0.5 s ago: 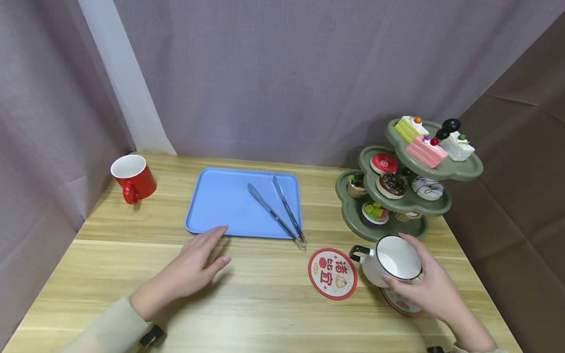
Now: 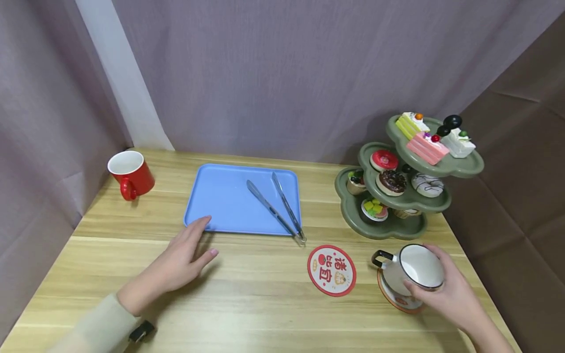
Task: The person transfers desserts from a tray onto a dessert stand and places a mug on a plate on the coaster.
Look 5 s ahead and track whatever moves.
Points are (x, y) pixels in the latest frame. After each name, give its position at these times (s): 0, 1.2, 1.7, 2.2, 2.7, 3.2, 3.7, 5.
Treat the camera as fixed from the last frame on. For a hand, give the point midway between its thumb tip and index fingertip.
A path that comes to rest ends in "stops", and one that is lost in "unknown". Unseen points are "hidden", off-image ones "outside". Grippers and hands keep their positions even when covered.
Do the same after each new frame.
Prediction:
white mug with black rim and handle: (413, 272) (415, 278) (421, 281) stops
red mug with white interior: (132, 174) (132, 174) (132, 174) (132, 174) (130, 173) (131, 173) (128, 176) (168, 179)
left hand: (224, 232) (181, 208) (154, 195) (144, 186) (146, 186) (144, 186) (137, 189) (162, 196)
right hand: (423, 261) (426, 256) (391, 231) (342, 236) (335, 238) (333, 241) (333, 243) (321, 239)

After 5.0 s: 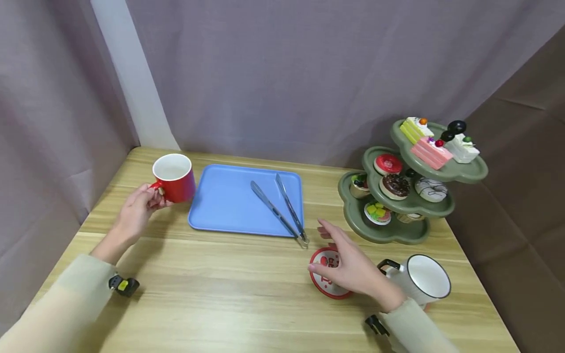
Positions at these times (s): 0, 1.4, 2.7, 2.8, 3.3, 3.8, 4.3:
red mug with white interior: (174, 177) (235, 211) (244, 226) (246, 226) (283, 238) (337, 253) (343, 261)
left hand: (168, 194) (219, 225) (223, 233) (227, 233) (236, 223) (215, 219) unknown
right hand: (323, 241) (252, 207) (247, 226) (250, 225) (288, 235) (343, 246) (351, 253)

